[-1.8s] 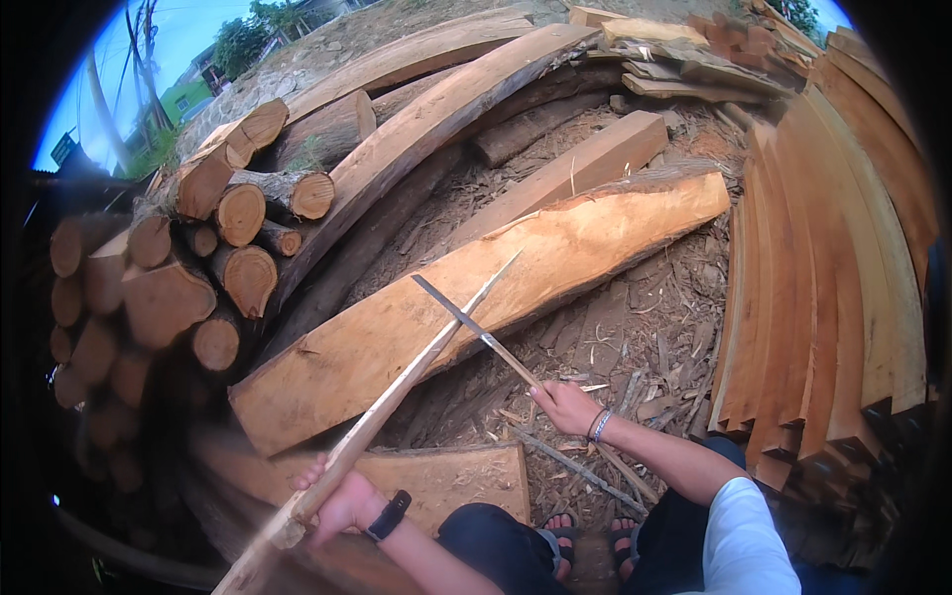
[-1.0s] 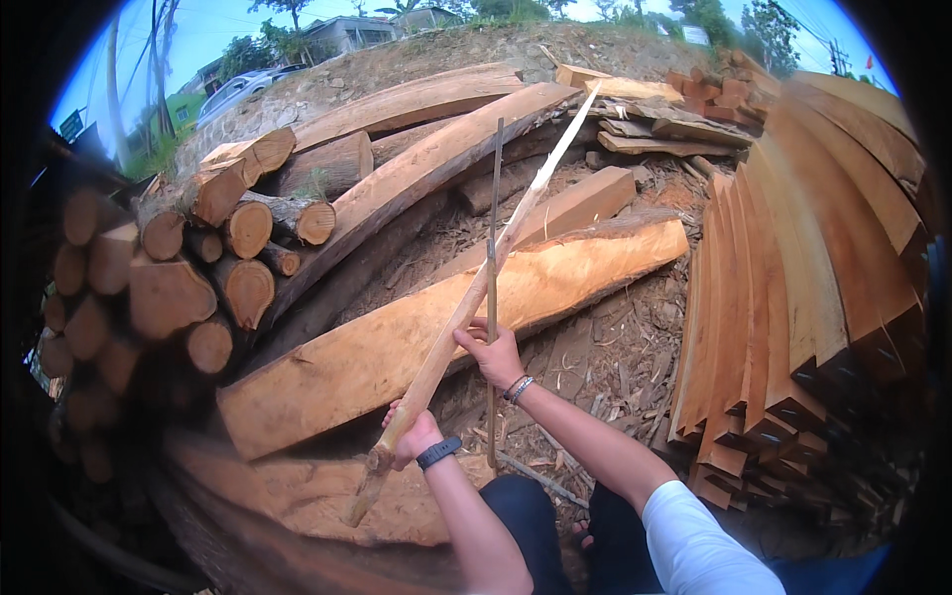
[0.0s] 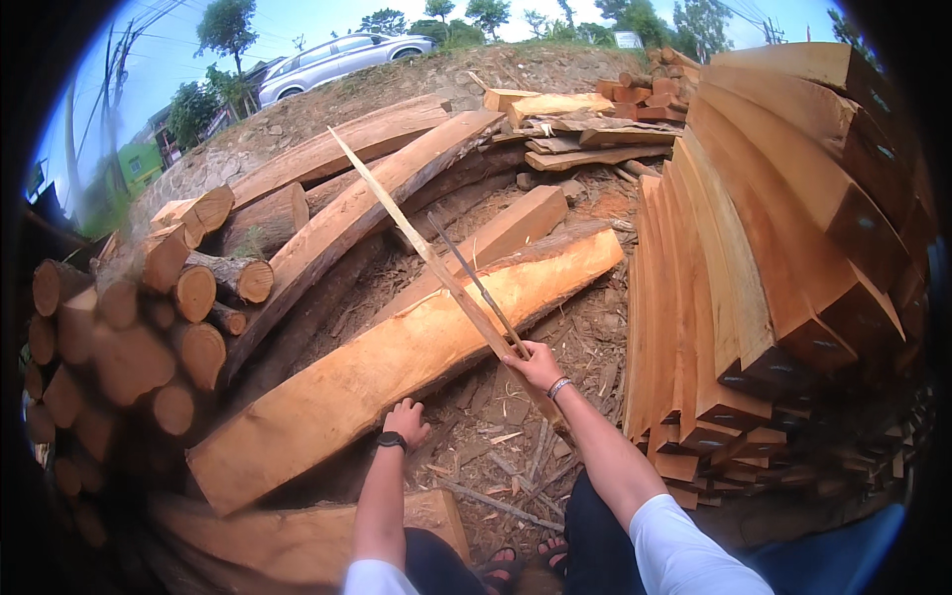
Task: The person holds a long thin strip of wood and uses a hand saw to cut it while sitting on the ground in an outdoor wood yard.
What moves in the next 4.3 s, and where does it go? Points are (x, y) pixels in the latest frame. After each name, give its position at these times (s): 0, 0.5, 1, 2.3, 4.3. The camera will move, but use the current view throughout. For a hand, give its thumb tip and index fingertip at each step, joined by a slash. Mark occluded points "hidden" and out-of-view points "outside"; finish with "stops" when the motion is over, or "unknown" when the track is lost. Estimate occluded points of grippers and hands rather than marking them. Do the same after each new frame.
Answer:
long thin pointed wood strip: (443, 275) (510, 256) (446, 269) (376, 282) (352, 453)
hand saw with wooden handle: (494, 306) (529, 301) (486, 293) (541, 281) (475, 335)
left hand: (429, 420)/(420, 408) (461, 497)/(459, 492) (418, 436)/(400, 425) (369, 337)/(369, 338) (342, 461)/(343, 502)
right hand: (507, 357)/(514, 351) (516, 347)/(521, 346) (474, 343)/(475, 343) (530, 322)/(529, 329) (495, 368)/(505, 380)

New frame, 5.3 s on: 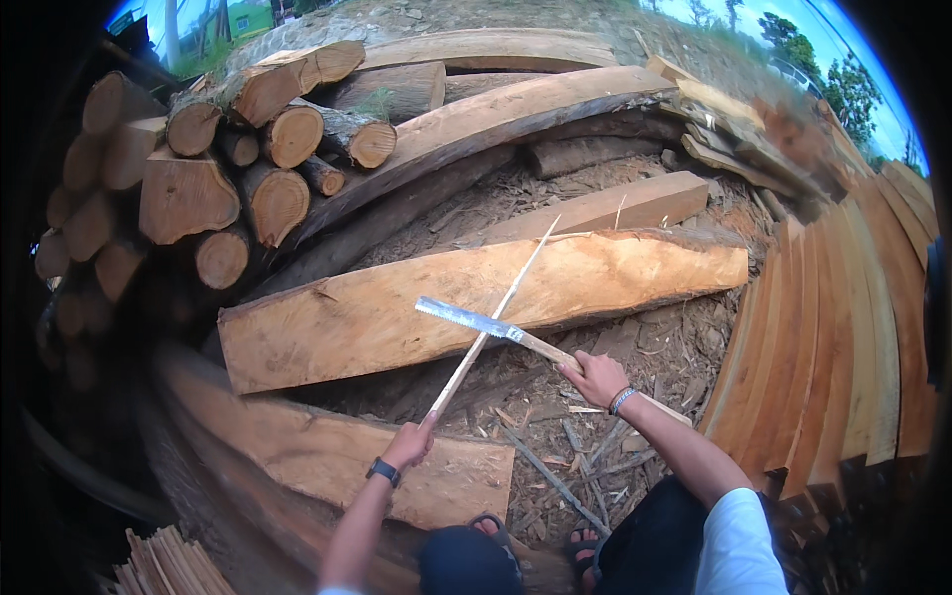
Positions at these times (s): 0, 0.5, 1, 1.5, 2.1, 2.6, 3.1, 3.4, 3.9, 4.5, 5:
long thin pointed wood strip: (451, 390) (450, 366) (444, 367) (452, 376) (461, 377) (461, 379) (456, 376) (457, 381) (451, 382) (457, 381) (465, 382)
hand saw with wooden handle: (531, 342) (544, 336) (578, 340) (571, 348) (583, 324) (579, 337) (581, 334) (582, 334) (568, 347) (580, 331) (598, 320)
left hand: (433, 413)/(426, 449) (426, 410)/(419, 450) (398, 430)/(392, 473) (406, 439)/(403, 482) (409, 442)/(403, 483) (411, 445)/(402, 482) (402, 448)/(398, 487) stops
right hand: (561, 366)/(584, 372) (569, 366)/(594, 372) (599, 380)/(622, 383) (601, 377)/(624, 383) (604, 365)/(625, 373) (609, 365)/(632, 372) (611, 364)/(630, 374) (613, 364)/(635, 371) (607, 370)/(627, 379) (612, 359)/(630, 369) (626, 347)/(639, 364)

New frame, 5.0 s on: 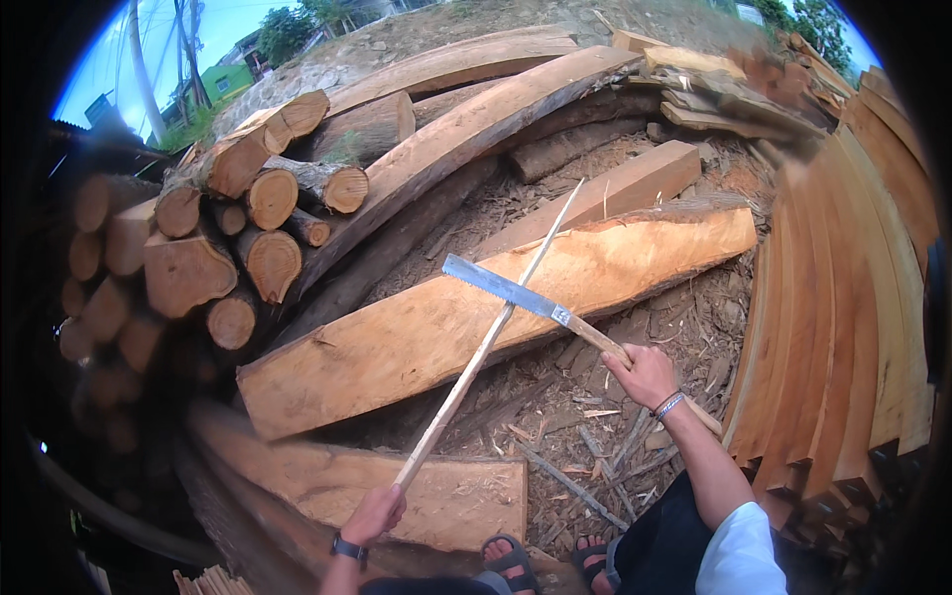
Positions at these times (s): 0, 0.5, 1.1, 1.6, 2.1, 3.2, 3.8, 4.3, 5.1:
long thin pointed wood strip: (449, 408) (454, 414) (456, 422) (431, 425) (421, 421) (405, 431) stops
hand saw with wooden handle: (576, 324) (601, 302) (621, 283) (557, 349) (534, 368) (514, 387) (509, 386) (495, 407) (510, 384)
left hand: (396, 483)/(395, 516) (399, 486)/(395, 519) (401, 490)/(394, 522) (401, 480)/(394, 500) (402, 474)/(397, 482) (397, 470)/(379, 483) stops
right hand: (608, 349)/(632, 363) (631, 327)/(650, 347) (644, 316)/(660, 341) (587, 378)/(613, 390) (571, 392)/(604, 392) (554, 410)/(588, 410) (549, 407)/(584, 406) (536, 423)/(569, 422) (550, 399)/(583, 406)

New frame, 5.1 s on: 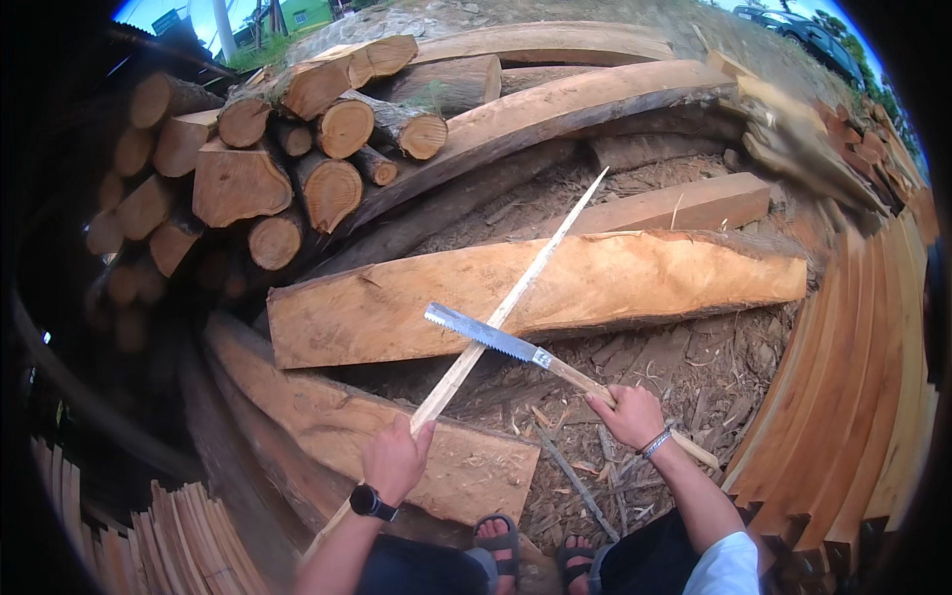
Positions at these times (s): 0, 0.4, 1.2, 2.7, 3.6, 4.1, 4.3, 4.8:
long thin pointed wood strip: (442, 393) (447, 390) (450, 396) (352, 464) (374, 435) (376, 439) (373, 434) (382, 422)
hand saw with wooden handle: (558, 366) (580, 346) (590, 342) (575, 379) (535, 376) (488, 393) (478, 391) (490, 382)
left hand: (431, 425)/(405, 436) (432, 425)/(406, 437) (431, 428)/(408, 443) (330, 508)/(308, 523) (366, 460)/(350, 470) (363, 467)/(349, 479) (356, 468)/(342, 479) (363, 463)/(348, 473)
right hand: (594, 391)/(620, 405) (604, 386)/(629, 399) (620, 371)/(645, 383) (609, 427)/(624, 416) (574, 420)/(568, 382) (523, 431)/(528, 400) (509, 427)/(526, 417) (518, 418)/(539, 414)

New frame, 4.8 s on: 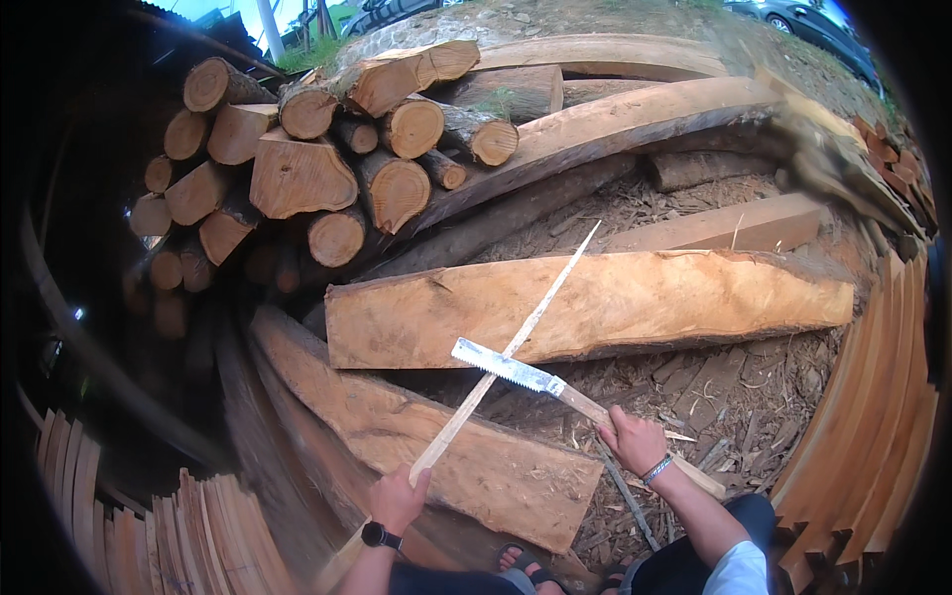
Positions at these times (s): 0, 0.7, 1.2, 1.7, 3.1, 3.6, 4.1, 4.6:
long thin pointed wood strip: (451, 430) (441, 415) (453, 423) (460, 429) (451, 434) (455, 438) (464, 444) (466, 441)
hand saw with wooden handle: (568, 394) (543, 434) (555, 420) (554, 419) (548, 431) (565, 412) (597, 386) (595, 384)
left hand: (427, 472)/(408, 480) (422, 463)/(407, 472) (432, 465)/(413, 476) (445, 464)/(422, 473) (436, 466)/(416, 476) (440, 468)/(420, 479) (450, 472)/(427, 482) (448, 471)/(426, 481)
right hand: (594, 432)/(613, 428) (579, 467)/(592, 463) (582, 464)/(605, 457) (577, 466)/(602, 459) (581, 459)/(604, 458) (586, 448)/(607, 449) (613, 422)/(631, 429) (615, 418)/(633, 425)

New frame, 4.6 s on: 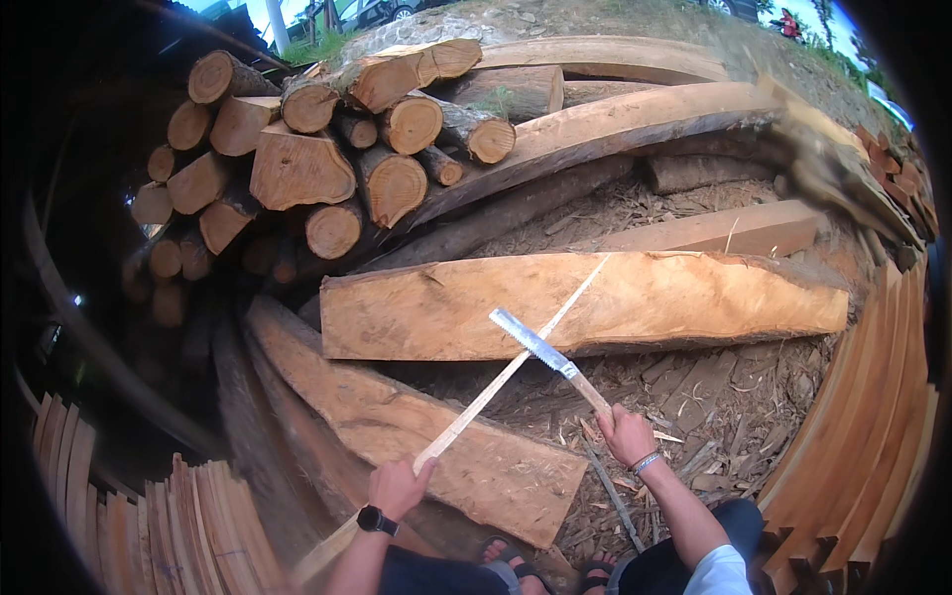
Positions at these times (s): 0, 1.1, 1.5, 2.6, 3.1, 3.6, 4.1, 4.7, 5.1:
long thin pointed wood strip: (451, 433) (445, 428) (450, 431) (449, 413) (453, 423) (386, 460) (376, 445) (402, 388) (452, 405)
hand saw with wooden handle: (580, 381) (549, 406) (607, 365) (569, 390) (580, 382) (528, 431) (559, 376) (622, 295) (642, 333)
left hand: (433, 461)/(411, 472) (426, 456)/(403, 465) (429, 458)/(404, 467) (419, 459)/(397, 467) (417, 462)/(393, 469) (358, 496)/(335, 504) (351, 490)/(330, 503) (378, 443)/(344, 458) (417, 452)/(372, 464)
right hand: (599, 415)/(617, 423) (583, 431)/(605, 435) (608, 408)/(621, 421) (598, 417)/(611, 430) (594, 420)/(603, 434) (553, 461)/(567, 475) (591, 410)/(615, 415) (641, 348)/(651, 356) (662, 379)/(669, 387)

